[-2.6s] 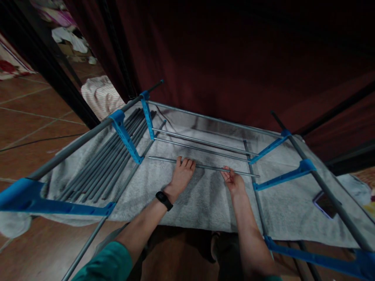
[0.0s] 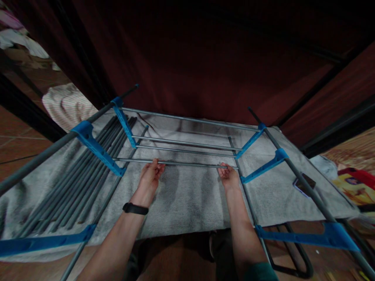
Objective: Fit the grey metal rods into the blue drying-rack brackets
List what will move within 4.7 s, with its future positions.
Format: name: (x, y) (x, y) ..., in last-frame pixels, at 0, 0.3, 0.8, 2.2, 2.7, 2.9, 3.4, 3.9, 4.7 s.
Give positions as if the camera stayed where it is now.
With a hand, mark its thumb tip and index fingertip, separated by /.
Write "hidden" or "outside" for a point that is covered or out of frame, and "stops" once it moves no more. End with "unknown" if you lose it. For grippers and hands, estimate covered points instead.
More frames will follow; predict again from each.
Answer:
grey metal rod: (177, 164) (172, 163) (170, 162) (191, 166) (187, 167) (184, 168) (171, 171) (174, 176) (175, 183)
left hand: (158, 160)/(158, 162) (150, 160)/(152, 159) (152, 160)/(153, 159) (153, 165)/(155, 166) (164, 170)/(162, 168) (164, 171)/(162, 169) (155, 173)/(154, 172) (160, 175)/(158, 176) (157, 181)/(156, 183)
right hand: (226, 166)/(228, 165) (227, 167)/(229, 166) (230, 169)/(231, 167) (220, 166)/(222, 164) (216, 164)/(218, 164) (215, 165)/(216, 164) (216, 166)/(217, 166) (219, 173)/(221, 175) (233, 184)/(235, 183)

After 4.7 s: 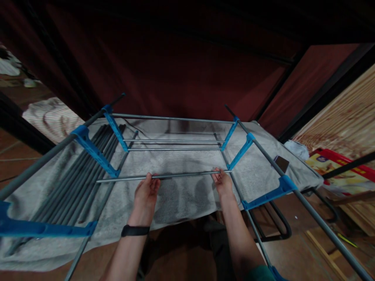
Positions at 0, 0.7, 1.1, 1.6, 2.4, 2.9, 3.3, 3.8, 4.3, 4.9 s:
grey metal rod: (168, 176) (165, 174) (164, 164) (133, 145) (149, 178) (158, 178) (165, 178) (167, 178) stops
left hand: (151, 176)/(150, 177) (141, 170)/(142, 174) (159, 163)/(154, 158) (146, 157)/(141, 138) (159, 177)/(167, 172) (157, 179)/(166, 176) (152, 180)/(156, 179) (154, 181)/(159, 179) (151, 181)/(154, 181) (150, 181)/(154, 180)
right hand: (219, 171)/(221, 170) (225, 175)/(227, 172) (222, 175)/(224, 173) (202, 172)/(201, 170) (203, 169)/(204, 167) (208, 167)/(210, 169) (215, 170)/(216, 171) stops

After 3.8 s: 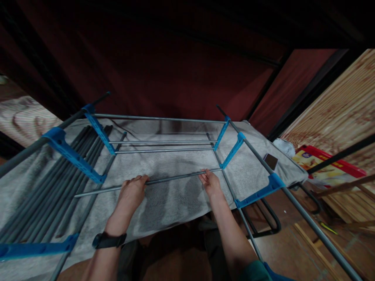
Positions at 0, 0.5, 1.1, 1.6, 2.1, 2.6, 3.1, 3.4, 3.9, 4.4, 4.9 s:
grey metal rod: (158, 181) (159, 181) (160, 181) (167, 180) (175, 179) (178, 175) (172, 175) (171, 175) (172, 175) (169, 174) (166, 175)
left hand: (143, 185)/(149, 182) (140, 186)/(145, 185) (139, 185)/(144, 184) (132, 187)/(140, 186) (124, 189)/(125, 186) unknown
right hand: (205, 170)/(208, 171) (206, 172)/(208, 171) (206, 172)/(207, 172) (207, 172)/(209, 172) (212, 171)/(212, 172) (213, 171)/(213, 171) (211, 171)/(212, 171) (210, 172)/(211, 171) (210, 170)/(211, 171) (208, 171)/(209, 170) (205, 172)/(207, 169)

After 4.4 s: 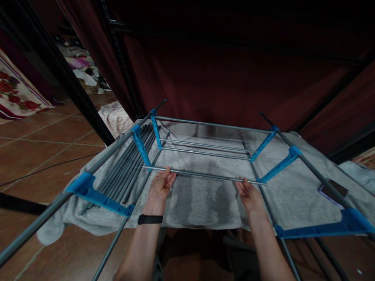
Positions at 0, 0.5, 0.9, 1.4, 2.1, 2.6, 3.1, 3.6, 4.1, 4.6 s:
grey metal rod: (204, 175) (201, 175) (201, 175) (199, 174) (199, 175) (194, 174) (195, 173) (195, 174) (193, 176) (193, 177)
left hand: (170, 170)/(166, 171) (172, 172)/(169, 170) (172, 172)/(168, 173) (173, 171)/(168, 173) (167, 170)/(167, 172) (164, 170)/(167, 171) (167, 170)/(167, 171) (169, 173)/(167, 171) (161, 172)/(162, 172) (161, 173)/(160, 172)

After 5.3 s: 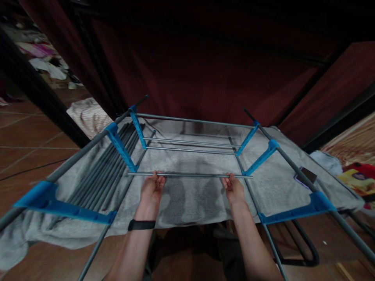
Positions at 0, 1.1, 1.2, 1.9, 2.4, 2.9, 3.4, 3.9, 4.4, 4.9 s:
grey metal rod: (190, 176) (192, 175) (192, 175) (188, 175) (184, 177) (184, 177) (173, 162) (152, 133) (172, 123) (198, 156)
left hand: (157, 174)/(156, 174) (141, 170)/(142, 169) (144, 169)/(145, 169) (172, 170)/(172, 173) (184, 175)/(182, 177) (189, 177)/(188, 180) (195, 173)/(194, 171) (186, 168)/(187, 160) (180, 167)/(181, 161) (175, 170)/(180, 165)
right hand: (229, 176)/(232, 176) (229, 176)/(231, 176) (229, 176)/(230, 176) (225, 175)/(226, 177) (229, 181)/(230, 181) (240, 192)/(243, 191) (229, 188)/(233, 185) (199, 181)/(197, 185) (204, 175)/(204, 175) (212, 172)/(211, 171)

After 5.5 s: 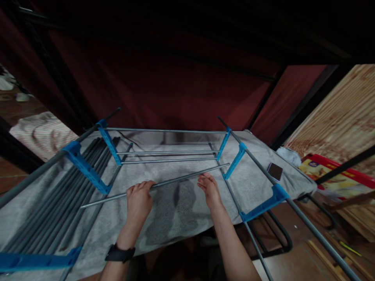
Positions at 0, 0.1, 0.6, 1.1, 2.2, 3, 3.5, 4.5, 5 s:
grey metal rod: (164, 183) (164, 186) (168, 189) (169, 189) (165, 190) (164, 190) (163, 189) (163, 189) (169, 188)
left hand: (145, 194)/(156, 186) (146, 194)/(157, 186) (152, 196)/(156, 192) (154, 194)/(156, 193) (153, 194)/(155, 191) (161, 192)/(161, 192) (158, 192)/(157, 191) (160, 191)/(161, 189) (166, 190)/(167, 188)
right hand: (203, 178)/(205, 176) (204, 178)/(206, 176) (207, 176)/(209, 179) (208, 178)/(209, 180) (208, 181)/(211, 180) (208, 181)/(211, 180) (211, 180)/(213, 180) (218, 179)/(220, 180) (206, 179)/(207, 181)

